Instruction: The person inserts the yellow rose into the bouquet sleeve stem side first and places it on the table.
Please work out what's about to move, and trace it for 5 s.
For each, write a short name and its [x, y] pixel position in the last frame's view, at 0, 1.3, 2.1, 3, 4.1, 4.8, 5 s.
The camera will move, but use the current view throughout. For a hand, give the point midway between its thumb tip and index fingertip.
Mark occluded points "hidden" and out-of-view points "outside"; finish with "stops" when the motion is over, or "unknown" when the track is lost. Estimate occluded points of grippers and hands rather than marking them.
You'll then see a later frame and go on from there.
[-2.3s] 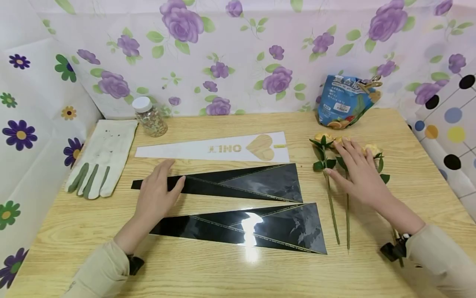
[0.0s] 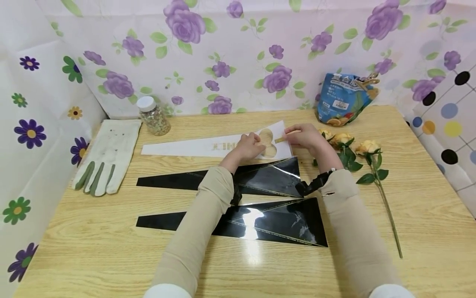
left hand: [259, 144] [268, 139] [267, 135] [262, 142] stops
right hand: [280, 134] [272, 131] [267, 136] [273, 133] [279, 142] [284, 139] [284, 139]

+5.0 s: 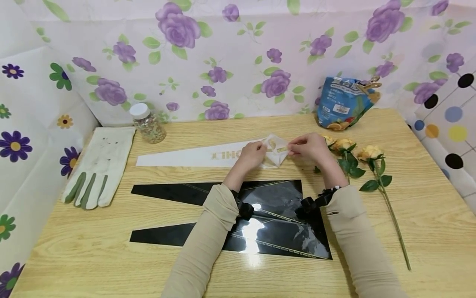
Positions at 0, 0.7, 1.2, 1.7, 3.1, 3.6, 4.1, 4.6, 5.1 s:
yellow rose with green stem: [327, 162] [327, 162] [327, 162] [326, 178] [297, 98] [306, 100] [314, 106] [317, 109] [313, 122]
left hand: [261, 149] [260, 150] [261, 150] [261, 150] [262, 151] [262, 150] [263, 151] [266, 147] [271, 143]
right hand: [284, 145] [296, 148] [331, 177] [321, 187] [289, 118] [292, 116] [296, 125] [292, 127] [284, 134]

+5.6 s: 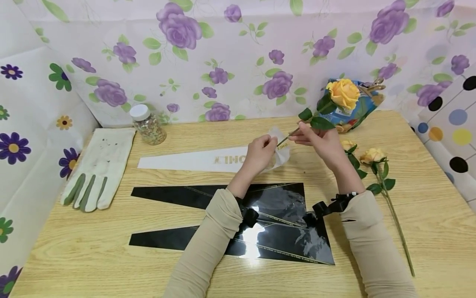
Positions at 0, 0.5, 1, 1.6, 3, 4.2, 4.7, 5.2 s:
yellow rose with green stem: [313, 118] [314, 118] [316, 120] [309, 133] [298, 137] [302, 138] [287, 139] [283, 141]
right hand: [293, 127] [309, 117] [311, 119] [303, 128] [313, 128] [316, 127] [301, 133] [294, 131]

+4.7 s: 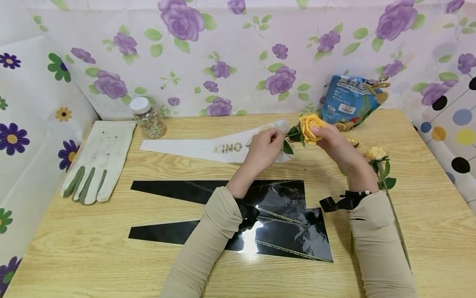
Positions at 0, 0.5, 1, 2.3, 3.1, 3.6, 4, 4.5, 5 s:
yellow rose with green stem: [289, 136] [285, 138] [285, 136] [250, 143] [247, 143] [247, 144] [258, 145] [256, 144] [253, 146]
left hand: [278, 139] [279, 137] [280, 136] [282, 136] [283, 137] [285, 137] [269, 142] [258, 145] [256, 145]
right hand: [304, 130] [296, 129] [298, 132] [289, 140] [287, 143] [280, 153] [284, 163] [279, 154] [285, 144]

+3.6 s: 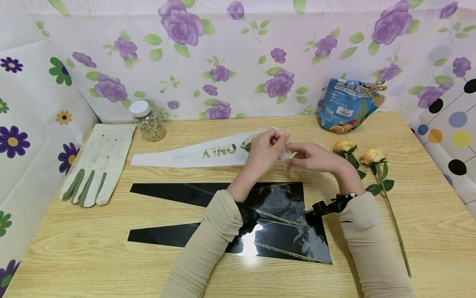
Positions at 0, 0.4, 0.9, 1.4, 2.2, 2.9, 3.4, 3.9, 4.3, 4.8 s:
black glossy bouquet sleeve: [242, 201] [242, 201] [242, 201] [242, 201] [242, 201] [242, 201] [242, 201] [242, 201] [242, 201] [221, 209]
yellow rose with green stem: [246, 146] [257, 147] [255, 147] [252, 148] [251, 150] stops
left hand: [283, 140] [267, 144] [256, 147] [255, 147] [250, 152] [242, 155] [246, 153] [268, 144] [281, 185] [272, 202]
right hand: [279, 155] [283, 165] [278, 157] [283, 146] [287, 156] [289, 161] [288, 158] [295, 161] [300, 178] [297, 190]

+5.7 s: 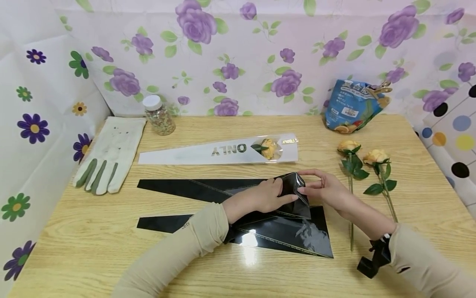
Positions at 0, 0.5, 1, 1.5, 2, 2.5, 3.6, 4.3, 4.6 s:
black glossy bouquet sleeve: [227, 191] [226, 191] [226, 192] [226, 192] [226, 189] [229, 181] [226, 189] stops
left hand: [285, 191] [287, 188] [282, 183] [283, 182] [284, 172] stops
right hand: [294, 179] [289, 186] [292, 189] [295, 185] [291, 181] [290, 178] [300, 179] [353, 175] [349, 182]

